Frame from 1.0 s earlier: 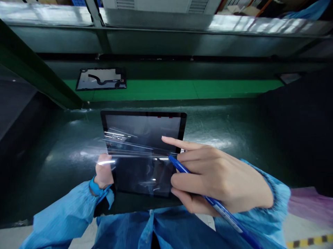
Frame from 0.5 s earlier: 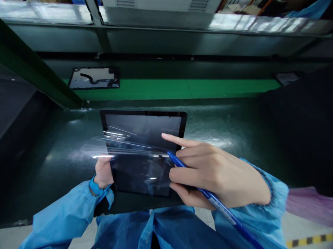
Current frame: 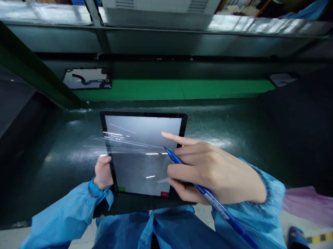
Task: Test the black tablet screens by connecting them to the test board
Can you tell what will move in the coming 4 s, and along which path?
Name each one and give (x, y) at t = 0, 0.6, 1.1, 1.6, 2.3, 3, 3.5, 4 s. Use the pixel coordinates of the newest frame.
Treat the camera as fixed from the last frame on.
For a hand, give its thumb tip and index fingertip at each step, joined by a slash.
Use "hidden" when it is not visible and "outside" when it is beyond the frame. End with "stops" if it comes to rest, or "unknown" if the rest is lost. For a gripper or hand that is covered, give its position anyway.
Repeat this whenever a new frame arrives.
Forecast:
black tablet screen: (143, 155) (143, 156) (151, 161) (150, 162) (154, 156) (154, 154) (151, 155) (149, 151)
blue marker pen: (208, 196) (208, 202) (199, 144) (173, 121) (171, 113) (168, 113) (169, 113) (173, 116)
clear protective film: (130, 145) (132, 149) (150, 151) (123, 129) (105, 125) (101, 126) (100, 125) (99, 130)
left hand: (111, 156)/(121, 146) (112, 158)/(111, 161) (129, 156)/(138, 158) (125, 151)/(133, 148) (120, 144)/(124, 135) (118, 142)/(127, 135) (115, 142)/(126, 136) (112, 144)/(122, 138)
right hand: (176, 172)/(185, 186) (177, 181)/(192, 198) (162, 133)/(169, 143) (154, 143)/(154, 91) (153, 108)/(151, 99) (151, 110)/(151, 100) (154, 108)/(152, 99) (157, 114)/(157, 95)

